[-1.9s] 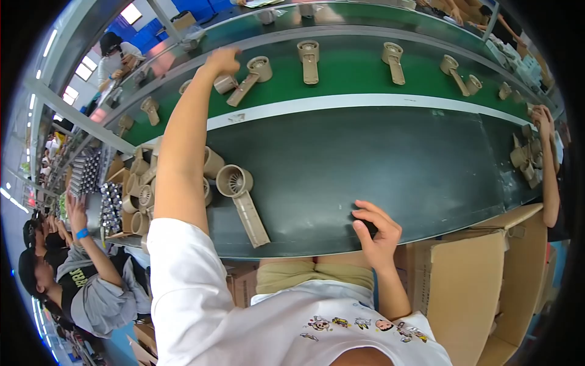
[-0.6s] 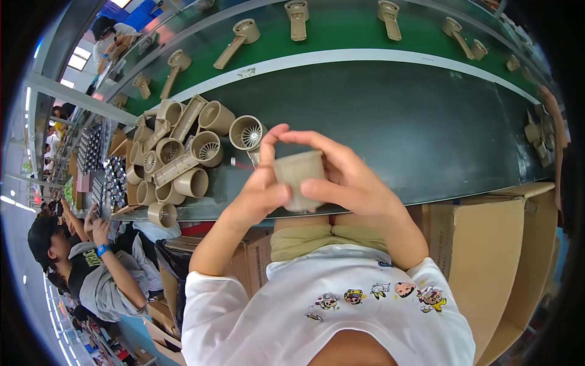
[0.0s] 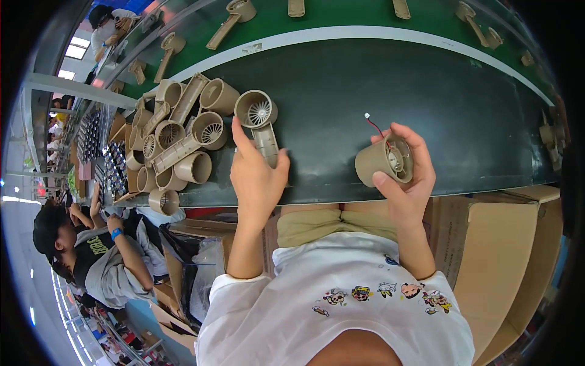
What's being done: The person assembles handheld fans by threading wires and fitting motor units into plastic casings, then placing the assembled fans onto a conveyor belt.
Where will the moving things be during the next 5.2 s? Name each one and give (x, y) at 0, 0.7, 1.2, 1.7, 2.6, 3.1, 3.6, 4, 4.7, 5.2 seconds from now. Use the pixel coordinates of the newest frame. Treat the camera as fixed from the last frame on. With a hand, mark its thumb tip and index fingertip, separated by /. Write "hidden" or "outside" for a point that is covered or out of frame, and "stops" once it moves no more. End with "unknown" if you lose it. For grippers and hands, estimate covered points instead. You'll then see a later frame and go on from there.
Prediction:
beige round motor unit with wire: (384, 162) (425, 175) (430, 180) (400, 203) (382, 188) (394, 195) (397, 178) (417, 149) (389, 156) (378, 155)
beige fan casing with handle: (261, 124) (319, 134) (358, 153) (356, 151) (356, 151) (356, 151) (356, 151) (359, 150) (362, 154) (351, 167)
left hand: (287, 155)/(240, 120) (300, 145)/(327, 133) (340, 177)/(345, 139) (358, 186)/(358, 184) (315, 182)/(328, 213) (325, 181)/(339, 212) (352, 167)/(346, 172) (359, 172)/(346, 147) (354, 170)/(352, 161) (349, 167)/(347, 163)
right hand: (376, 174)/(393, 127) (420, 189)/(445, 139) (402, 201)/(446, 146) (383, 218)/(395, 171) (361, 206)/(368, 181) (369, 213)/(384, 191) (384, 186)/(392, 170) (409, 166)/(414, 148) (389, 173)/(389, 156) (374, 188)/(381, 163)

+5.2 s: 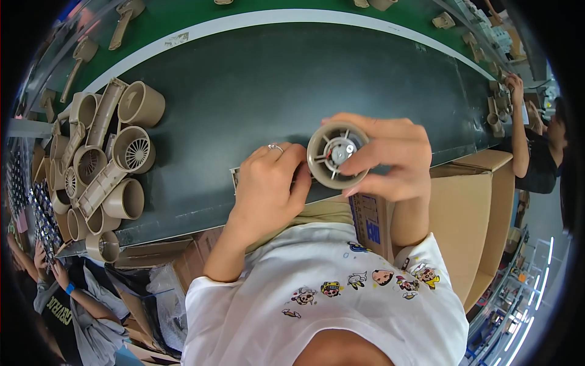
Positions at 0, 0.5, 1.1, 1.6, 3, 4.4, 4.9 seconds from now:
beige round motor unit with wire: (338, 154) (341, 145) (335, 157) (328, 163) outside outside outside
beige fan casing with handle: (307, 168) (310, 162) (308, 164) (303, 169) (209, 9) (158, 2) (158, 2)
left hand: (302, 168)/(300, 163) (300, 165)/(297, 165) (280, 170)/(278, 169) (267, 176)/(267, 175) outside outside (142, 150)/(123, 106)
right hand: (343, 193)/(348, 165) (353, 194)/(351, 158) (345, 187)/(341, 169) (339, 177)/(334, 173) (326, 170)/(330, 157) (328, 162)/(331, 150) (339, 79)/(342, 64)

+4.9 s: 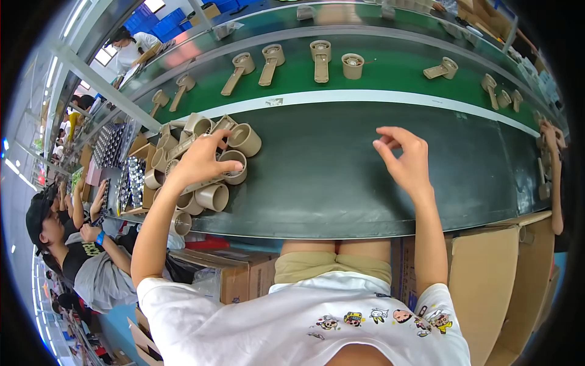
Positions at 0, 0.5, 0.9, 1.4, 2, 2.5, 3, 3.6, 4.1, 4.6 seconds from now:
beige fan casing with handle: (222, 171) (221, 165) (186, 175) (231, 165) (308, 184) (342, 182) (347, 186) (350, 170) stops
beige round motor unit with wire: (353, 65) (353, 65) (353, 65) (343, 65) (356, 100) (369, 123) (375, 128) (363, 149) (374, 181) (384, 180)
left hand: (235, 168)/(229, 135) (227, 172)/(232, 130) (183, 171)/(203, 144) (236, 168)/(267, 142) (317, 199)/(316, 154) (339, 187)/(339, 155) (337, 189)/(335, 150) (343, 154)/(343, 142) (339, 164)/(347, 175) (335, 159)/(345, 178)
right hand: (378, 144)/(381, 133) (366, 117)/(369, 106) (345, 105)/(358, 87) (314, 64)/(345, 63) (348, 109)/(347, 88) (351, 140)/(370, 106) (365, 142)/(375, 113) (360, 159)/(356, 110) (359, 188)/(368, 152) (365, 189)/(373, 162)

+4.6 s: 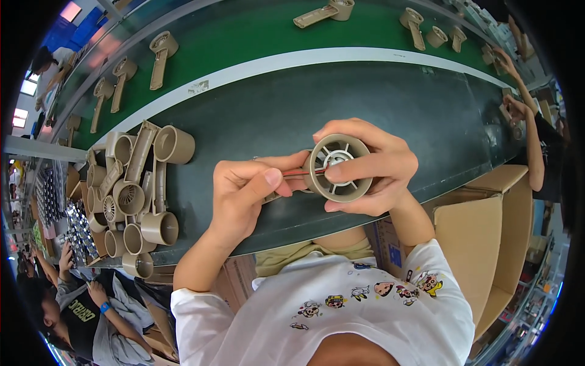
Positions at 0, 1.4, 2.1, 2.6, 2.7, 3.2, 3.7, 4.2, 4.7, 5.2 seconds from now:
beige fan casing with handle: (302, 186) (292, 175) (302, 173) (306, 175) (306, 176) (301, 175) (307, 178) (305, 178) (299, 184) (296, 185)
beige round motor unit with wire: (340, 167) (330, 168) (323, 167) (322, 168) (325, 167) (314, 168) (327, 173) (325, 175) (321, 180) (318, 179)
left hand: (275, 172)/(292, 190) (292, 174)/(275, 173) (304, 187)/(292, 171) (299, 183)/(299, 179) (298, 182)/(299, 177) (295, 172)/(298, 170) (298, 175)/(299, 173) (290, 176)/(286, 173) (277, 183)/(275, 179) (274, 185)/(272, 183)
right hand: (321, 201)/(327, 173) (331, 177)/(333, 164) (330, 180)/(326, 168) (335, 188)/(327, 169) (343, 193)/(332, 171) (325, 192)/(329, 177) (344, 201)/(354, 177) (344, 193)/(348, 180) (336, 198)/(339, 185) (330, 198)/(337, 191)

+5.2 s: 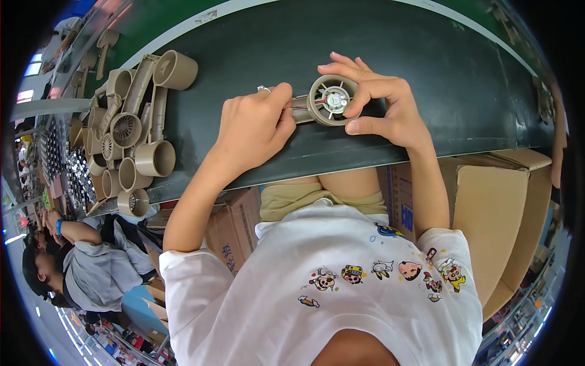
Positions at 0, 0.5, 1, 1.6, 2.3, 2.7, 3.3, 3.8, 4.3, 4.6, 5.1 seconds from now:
beige fan casing with handle: (307, 107) (313, 109) (315, 110) (242, 75) (125, 32) (104, 46) stops
beige round motor unit with wire: (334, 100) (343, 100) (342, 103) (261, 58) (131, 20) (107, 36) stops
beige fan casing with handle: (172, 75) (172, 75) (172, 75) (172, 75) (172, 75) (172, 75) (172, 75) (172, 75) (172, 75) (172, 75) (174, 61)
left hand: (284, 111)/(281, 108) (302, 112)/(294, 116) (288, 115)/(281, 120) (204, 86)/(198, 95) (122, 21)/(114, 32) (413, 334)/(296, 222) (457, 357)/(420, 359) outside (201, 97)/(174, 83) (182, 107)/(157, 94) (192, 80)/(193, 46)
right hand: (346, 130)/(354, 121) (348, 133)/(357, 120) (346, 132)/(357, 122) (349, 121)/(342, 103) (347, 119)/(351, 114) (352, 117)/(355, 111) (349, 116)/(350, 112) (349, 117)/(349, 114) (349, 121)/(351, 115) (348, 124)/(350, 120) (347, 116)/(350, 113)

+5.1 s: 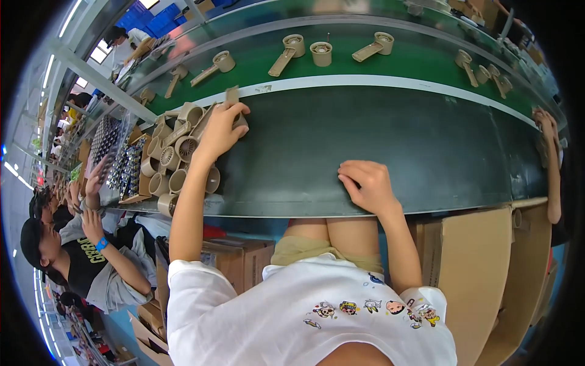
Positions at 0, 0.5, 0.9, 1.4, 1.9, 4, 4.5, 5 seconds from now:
beige fan casing with handle: (234, 114) (283, 146) (323, 178) (278, 124) (312, 159) (322, 157) stops
beige round motor unit with wire: (321, 54) (321, 54) (321, 54) (321, 54) (285, 49) (376, 117) (355, 136) (362, 139)
left hand: (242, 133)/(247, 108) (266, 127)/(268, 114) (262, 173)/(271, 146) (291, 141)/(285, 138) (317, 175)/(313, 144) (338, 175)/(333, 168) (304, 176)/(311, 198) (309, 176)/(317, 197)
right hand: (343, 175)/(345, 172) (328, 183)/(332, 153) (291, 186)/(291, 163) (307, 136)/(307, 134) (284, 63)/(290, 49) (351, 188)/(359, 138) (333, 204)/(341, 171) (337, 205)/(351, 176)

